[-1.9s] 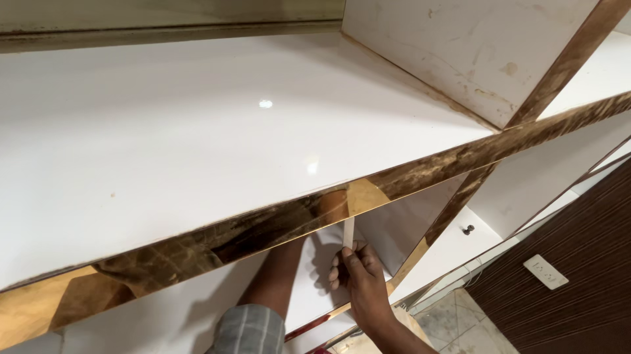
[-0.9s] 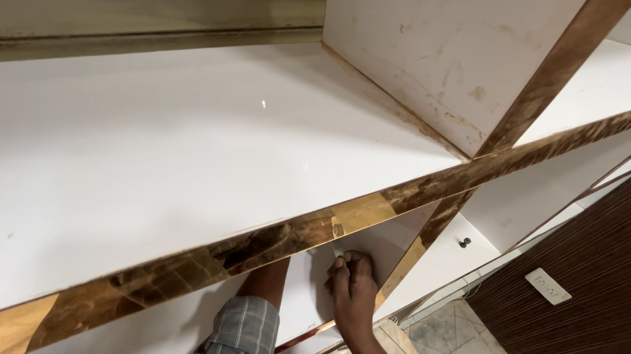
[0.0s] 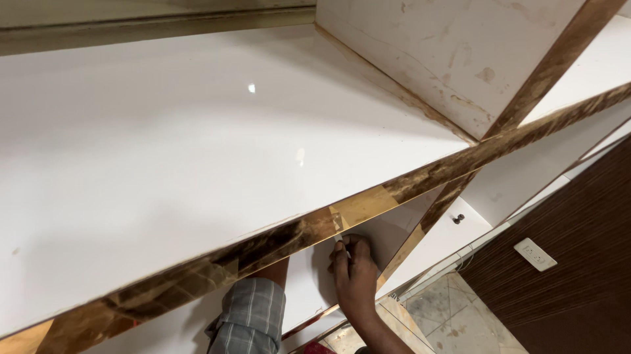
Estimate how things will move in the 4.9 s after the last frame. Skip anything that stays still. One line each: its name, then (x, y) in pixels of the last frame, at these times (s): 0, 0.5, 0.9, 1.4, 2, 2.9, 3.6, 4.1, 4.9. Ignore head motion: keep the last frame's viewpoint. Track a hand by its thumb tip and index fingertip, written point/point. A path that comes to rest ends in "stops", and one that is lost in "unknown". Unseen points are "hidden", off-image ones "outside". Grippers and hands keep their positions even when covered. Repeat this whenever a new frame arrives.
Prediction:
flat metal scraper blade: (340, 241) (337, 238) (334, 238) (335, 238) (336, 238) (333, 236) (335, 237) (335, 250) (526, 232)
left hand: (300, 176)/(299, 170) (303, 177)/(302, 170) (309, 175)/(306, 169) (303, 178)/(301, 172) (300, 182)/(297, 176) (302, 191)/(299, 185) (310, 194)/(307, 190) (351, 223)/(348, 212) (467, 146)/(469, 140)
right hand: (338, 244)/(340, 244) (336, 243)/(338, 242) (335, 245)/(337, 245) (336, 246)/(338, 246) (338, 247)/(338, 246) (338, 249)/(338, 245) (340, 253)/(339, 250) (341, 260)/(337, 258) (545, 275)/(543, 257)

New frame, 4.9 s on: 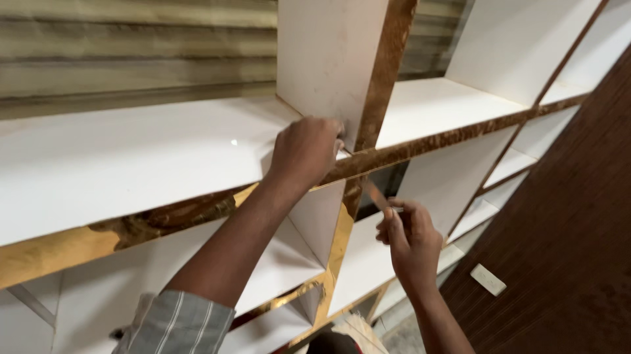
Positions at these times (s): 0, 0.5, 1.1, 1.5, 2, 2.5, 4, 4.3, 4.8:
flat metal scraper blade: (378, 198) (368, 161) (353, 144) (349, 144) (348, 162) (348, 165) (337, 155) stops
left hand: (333, 150)/(336, 148) (336, 151)/(333, 147) (322, 131)/(316, 119) (316, 129)/(316, 120) (317, 129)/(315, 121) (320, 132)/(317, 124) (315, 123)/(307, 111) (313, 124)/(305, 112) (309, 118)/(301, 108)
right hand: (388, 219)/(389, 212) (376, 176)/(379, 166) (363, 157)/(361, 147) (360, 156)/(359, 148) (373, 182)/(366, 169) (375, 183)/(366, 171) (359, 169)/(353, 158) (359, 168)/(354, 158) (346, 151)/(351, 149)

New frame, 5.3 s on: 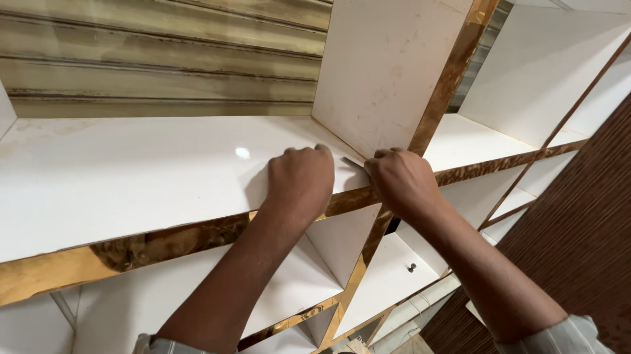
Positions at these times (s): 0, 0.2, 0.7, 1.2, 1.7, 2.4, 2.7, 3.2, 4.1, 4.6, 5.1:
flat metal scraper blade: (356, 165) (348, 155) (339, 144) (312, 137) (315, 134) (319, 130) (410, 41) outside outside outside outside
left hand: (314, 173)/(312, 170) (319, 174)/(309, 173) (309, 176)/(304, 176) (304, 190)/(300, 176) (308, 190)/(304, 173) (316, 191)/(294, 189) (318, 195)/(293, 191) (322, 195)/(293, 196) stops
right hand: (378, 170)/(379, 174) (374, 159)/(374, 162) (354, 149)/(359, 155) (325, 139)/(331, 146) (315, 130)/(318, 135) (337, 130)/(342, 133) (428, 45)/(428, 48) outside outside outside outside

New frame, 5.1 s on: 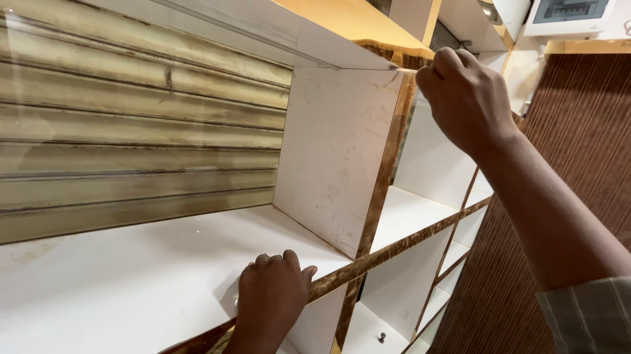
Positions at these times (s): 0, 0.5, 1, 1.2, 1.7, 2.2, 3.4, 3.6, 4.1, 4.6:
flat metal scraper blade: (405, 70) (407, 69) (407, 66) (410, 65) (428, 74) (455, 108) (446, 89) (423, 80) (403, 62) (382, 63)
left hand: (314, 271)/(288, 277) (359, 162)/(345, 151) (389, 104)/(371, 72) (387, 99)/(371, 72) (388, 64)/(384, 72) (391, 63)/(391, 65) (382, 67)/(385, 77) (380, 73)/(381, 71) (377, 74)/(364, 59) (362, 73)/(362, 64)
right hand: (430, 71)/(434, 83) (425, 73)/(434, 84) (428, 72)/(436, 82) (432, 71)/(441, 81) (451, 80)/(457, 93) (476, 119)/(486, 128) (463, 102)/(473, 112) (444, 93)/(450, 101) (419, 76)/(420, 79) (406, 79)/(406, 79)

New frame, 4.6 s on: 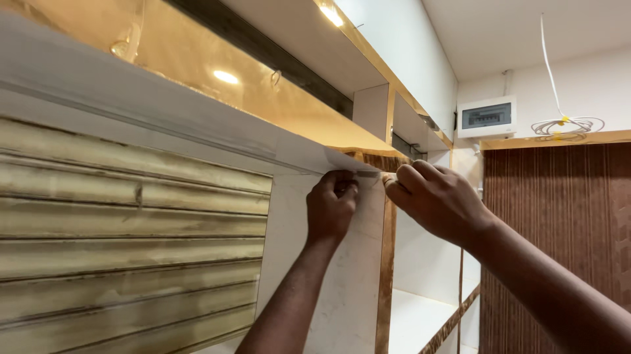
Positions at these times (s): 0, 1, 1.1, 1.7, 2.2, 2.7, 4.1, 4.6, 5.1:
flat metal scraper blade: (373, 175) (345, 171) (347, 173) (331, 176) (332, 176) (330, 178) (331, 178) (248, 210) (86, 171)
left hand: (352, 183)/(349, 174) (333, 197)/(334, 198) (331, 196)/(334, 197) (333, 194)/(333, 200) (309, 175)/(309, 180) (305, 171)/(305, 176) (283, 197)/(282, 207) (232, 334)/(225, 307) (31, 149)/(59, 140)
right hand: (401, 189)/(401, 190) (366, 184)/(365, 182) (365, 187)/(363, 183) (355, 187)/(350, 181) (351, 188)/(348, 187) (349, 190)/(348, 188) (350, 190)/(345, 182) (268, 223)/(268, 217) (118, 179)/(107, 184)

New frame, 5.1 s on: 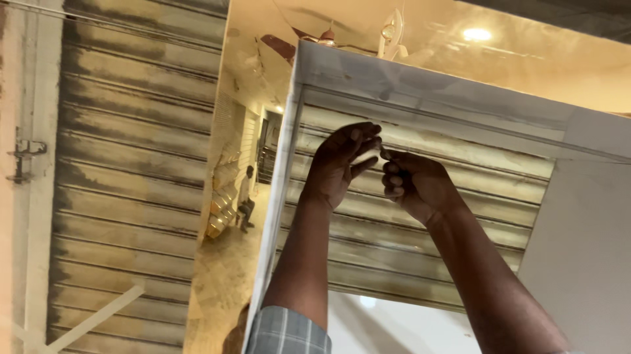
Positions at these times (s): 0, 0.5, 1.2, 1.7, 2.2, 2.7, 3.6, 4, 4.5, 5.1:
flat metal scraper blade: (380, 149) (353, 129) (318, 110) (319, 113) (331, 112) (339, 115) (391, 129) (376, 126) (377, 123) (384, 125)
left hand: (358, 135)/(369, 128) (345, 131)/(346, 128) (306, 121)/(327, 127) (311, 121)/(328, 127) (319, 121)/(336, 117) (323, 120)/(343, 127) (379, 129)/(384, 130) (364, 125)/(366, 128) (362, 123)/(366, 125) (373, 124)/(374, 128)
right hand: (397, 156)/(391, 160) (365, 139)/(360, 141) (331, 126)/(325, 129) (333, 125)/(328, 128) (345, 122)/(340, 129) (354, 124)/(349, 133) (406, 137)/(400, 143) (392, 135)/(386, 142) (391, 132)/(384, 138) (400, 134)/(392, 141)

